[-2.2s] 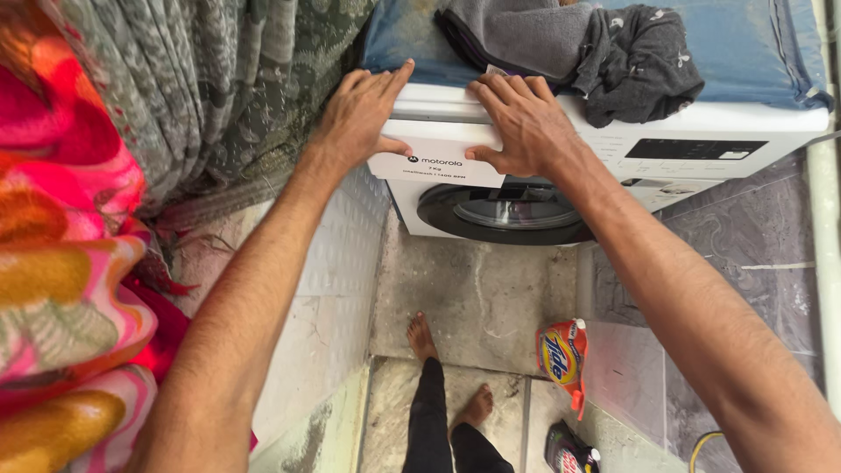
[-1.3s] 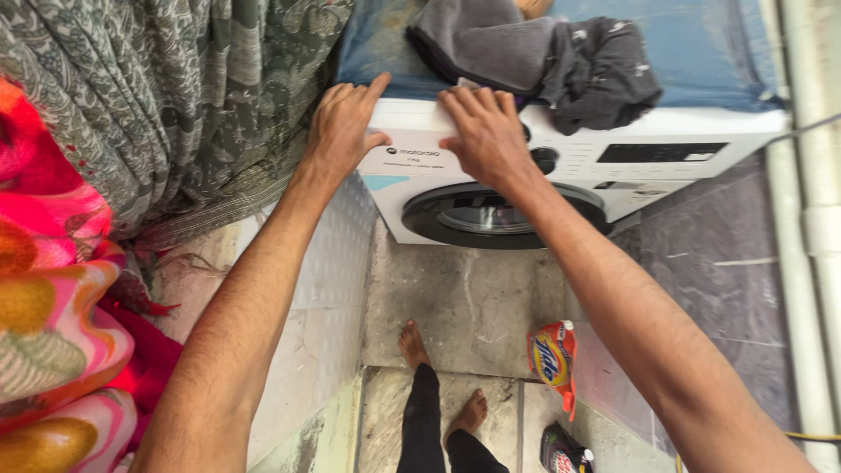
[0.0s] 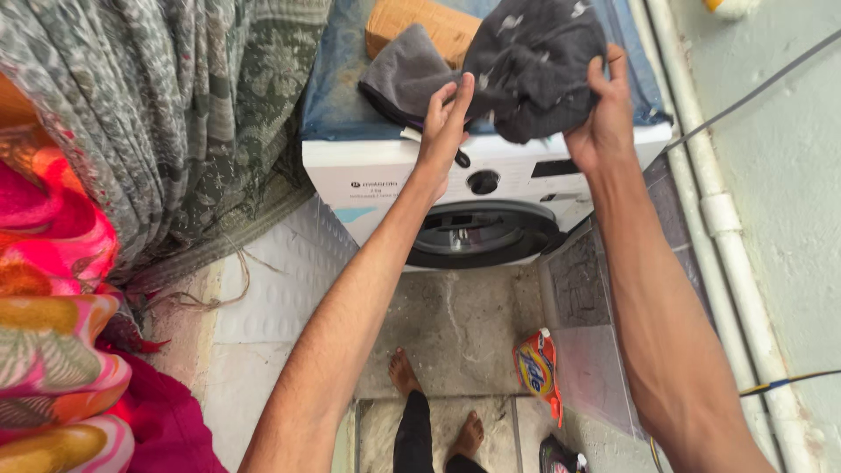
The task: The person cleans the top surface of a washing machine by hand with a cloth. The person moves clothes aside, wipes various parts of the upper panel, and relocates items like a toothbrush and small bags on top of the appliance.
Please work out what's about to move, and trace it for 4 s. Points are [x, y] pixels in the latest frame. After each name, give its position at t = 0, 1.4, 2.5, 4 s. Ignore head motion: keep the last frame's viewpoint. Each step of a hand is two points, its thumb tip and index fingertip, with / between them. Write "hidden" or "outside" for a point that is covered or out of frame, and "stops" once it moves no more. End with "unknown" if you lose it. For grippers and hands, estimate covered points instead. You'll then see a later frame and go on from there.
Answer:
dark grey cloth with white flamingo print: [536, 66] [487, 254] [515, 281] [593, 308]
grey and purple microfiber cloth: [407, 79] [407, 79] [407, 79] [427, 84]
left hand: [468, 83]/[454, 86] [457, 214]/[477, 222] [479, 222]/[499, 231] [480, 131]/[469, 119]
right hand: [594, 55]/[597, 42] [510, 257]/[490, 249] [535, 288]/[523, 278] [604, 304]/[609, 291]

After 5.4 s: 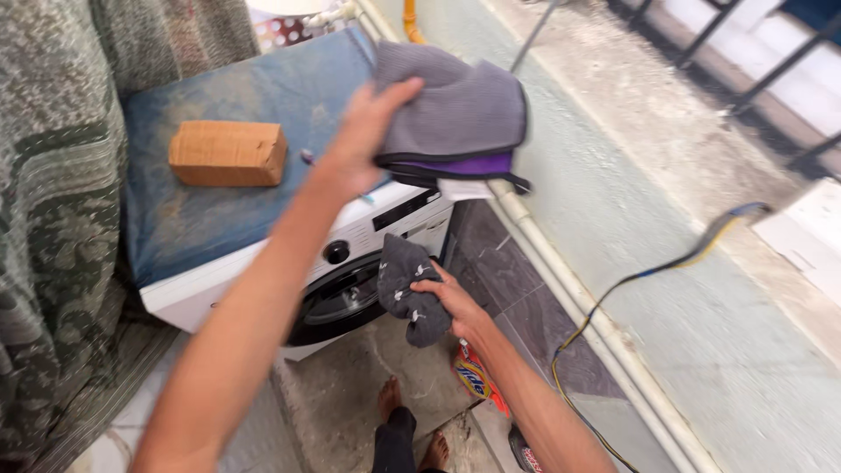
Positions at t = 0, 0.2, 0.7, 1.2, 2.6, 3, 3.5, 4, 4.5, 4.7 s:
dark grey cloth with white flamingo print: [411, 289] [425, 301] [464, 339] [450, 333] [403, 299] [403, 302] [395, 307] [392, 323] [415, 335] [431, 335]
grey and purple microfiber cloth: [453, 116] [547, 129] [669, 132] [686, 140] [648, 147] stops
brown cardboard box: [227, 154] [227, 154] [227, 154] [227, 154] [236, 170] [223, 164] [226, 157] [265, 104] [543, 38] [616, 56]
left hand: [413, 85]/[413, 77] [504, 84]/[511, 79] [613, 78]/[603, 84] [681, 131]/[586, 79] [273, 148]/[210, 199] [270, 133]/[193, 151] [273, 146]/[211, 130] [266, 88]/[224, 58] [531, 80]/[560, 19] [588, 95]/[629, 24]
right hand: [413, 286]/[409, 260] [429, 299]/[424, 270] [454, 308]/[457, 283] [445, 313]/[447, 306] [403, 295]/[400, 271] [403, 296]/[399, 275] [397, 300]/[396, 280] [395, 318]/[386, 296] [418, 328]/[417, 302] [433, 331]/[427, 306]

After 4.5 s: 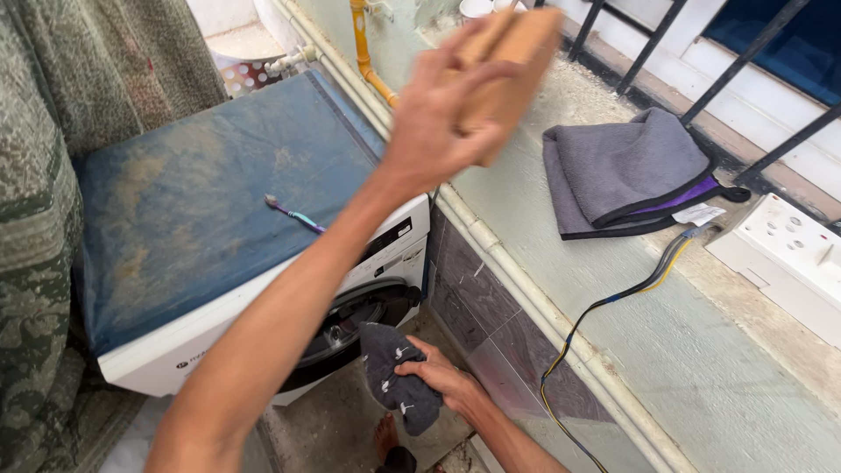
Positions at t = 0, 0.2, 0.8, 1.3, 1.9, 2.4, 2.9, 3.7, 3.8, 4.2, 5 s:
dark grey cloth with white flamingo print: [397, 376] [412, 376] [420, 382] [390, 347] [393, 241] [292, 235] [334, 188] [395, 288] [389, 288] [373, 302] [319, 168]
brown cardboard box: [506, 79] [577, 93] [558, 84] [558, 84] [558, 84] [558, 84] [558, 84] [558, 84] [558, 84] [558, 84] hidden
purple and teal toothbrush: [300, 218] [300, 218] [300, 218] [303, 197] [292, 221] [208, 220] [209, 220] [357, 265] [340, 257] [333, 243] [216, 228]
left hand: [489, 128]/[511, 72] [549, 137]/[579, 73] [418, 162]/[419, 145] [322, 224]/[310, 213] [287, 236]/[282, 232] [228, 230]/[241, 249] [229, 230]/[245, 243] [393, 267]/[351, 257] [392, 270]/[353, 264] [338, 248]/[331, 263] [231, 246]/[222, 235]
right hand: [398, 370]/[398, 341] [414, 373]/[409, 345] [421, 381]/[417, 353] [391, 345]/[391, 320] [393, 244]/[401, 210] [261, 252]/[252, 239] [315, 162]/[322, 155] [401, 252]/[381, 257] [400, 261]/[377, 267] [364, 301]/[363, 272] [314, 162]/[302, 158]

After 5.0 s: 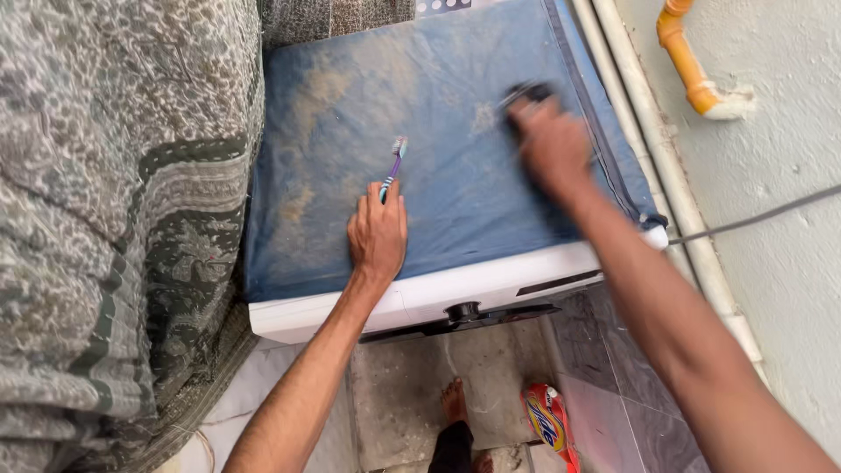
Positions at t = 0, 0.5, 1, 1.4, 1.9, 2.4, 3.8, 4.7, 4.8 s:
dark grey cloth with white flamingo print: [532, 131] [516, 104] [522, 102] [444, 179] [447, 199] [458, 216] [568, 101] [544, 47] [530, 31]
purple and teal toothbrush: [392, 173] [392, 163] [385, 163] [382, 155] [379, 160] [381, 158] [297, 158] [287, 86] [286, 75]
dusty blue washing machine cover: [440, 145] [440, 145] [440, 145] [440, 145] [440, 145] [440, 145] [416, 81] [392, 65] [405, 43]
left hand: [399, 199]/[392, 181] [396, 201]/[392, 174] [392, 204]/[385, 170] [393, 201]/[385, 167] [388, 199]/[378, 162] [388, 200]/[379, 162] [308, 192]/[301, 181] [307, 114]/[296, 105] [307, 109]/[296, 96]
right hand: [530, 122]/[515, 111] [506, 101]/[493, 92] [525, 104]/[531, 91] [447, 210]/[425, 191] [443, 215]/[424, 200] [452, 222]/[433, 209] [572, 126]/[568, 89] [529, 50]/[530, 42] [522, 33]/outside

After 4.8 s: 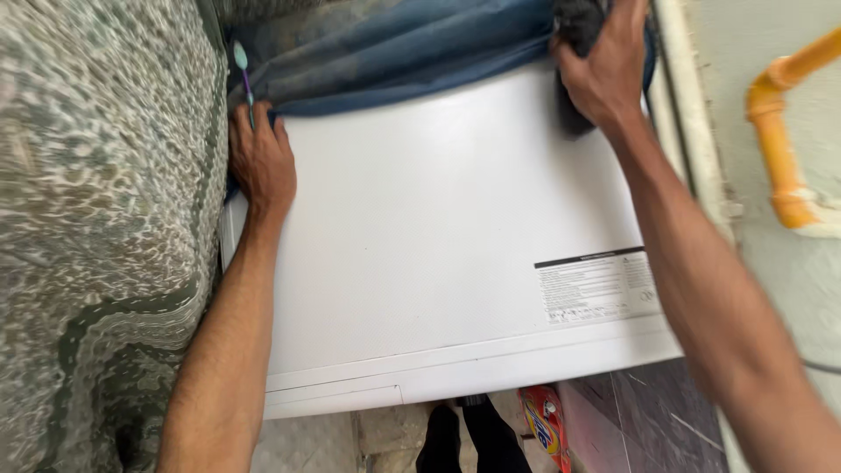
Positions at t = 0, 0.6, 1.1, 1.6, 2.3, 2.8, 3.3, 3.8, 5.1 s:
dark grey cloth with white flamingo print: [578, 59] [559, 198] [515, 227] [394, 233] stops
grey and purple microfiber cloth: hidden hidden hidden outside outside outside [588, 288] [562, 293] [538, 96]
purple and teal toothbrush: [247, 92] [424, 158] [330, 150] [301, 155] stops
dusty blue washing machine cover: [407, 55] [424, 100] [424, 100] [424, 100] [424, 100] [424, 100] [424, 100] [424, 100] [379, 14]
left hand: [280, 122]/[264, 107] [423, 195]/[440, 180] [345, 185]/[349, 168] [390, 178]/[387, 159] [626, 309]/[637, 289] [642, 385]/[636, 301] [550, 280]/[503, 237] [493, 238]/[494, 203] [524, 13]/outside
right hand: [566, 48]/outside [571, 185]/[605, 160] [528, 240]/[539, 202] [725, 468]/outside outside outside [716, 292]/[739, 265] [519, 277]/[570, 232] [518, 138]/[509, 72]

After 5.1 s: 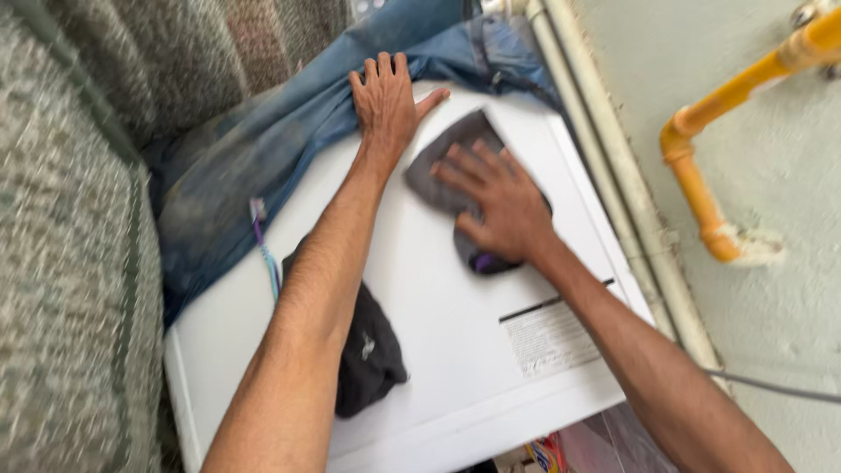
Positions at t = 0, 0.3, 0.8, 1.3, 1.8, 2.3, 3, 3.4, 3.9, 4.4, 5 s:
grey and purple microfiber cloth: [470, 188] [476, 181] [500, 92] [505, 107] [495, 198] [453, 182] [481, 192] [443, 166] [438, 176] [479, 186] [504, 192]
dusty blue washing machine cover: [309, 131] [307, 122] [289, 136] [279, 131] [285, 129] [281, 160] [279, 151] [275, 157] [275, 159] [277, 161] [271, 170]
left hand: [449, 98]/[403, 61] [473, 49]/[462, 36] [427, 48]/[422, 51] [424, 47]/[419, 41] [393, 103]/[406, 88] [386, 108]/[399, 89] [383, 92]/[398, 77] [389, 92]/[395, 78] [393, 92]/[395, 82] [402, 100]/[399, 86] [393, 115]/[392, 97]
right hand: [464, 221]/[441, 165] [455, 214]/[434, 157] [468, 113]/[468, 56] [467, 125]/[479, 69] [468, 227]/[464, 167] [427, 214]/[415, 160] [457, 219]/[450, 162] [418, 192]/[411, 143] [418, 199]/[404, 150] [463, 214]/[445, 162] [475, 213]/[471, 157]

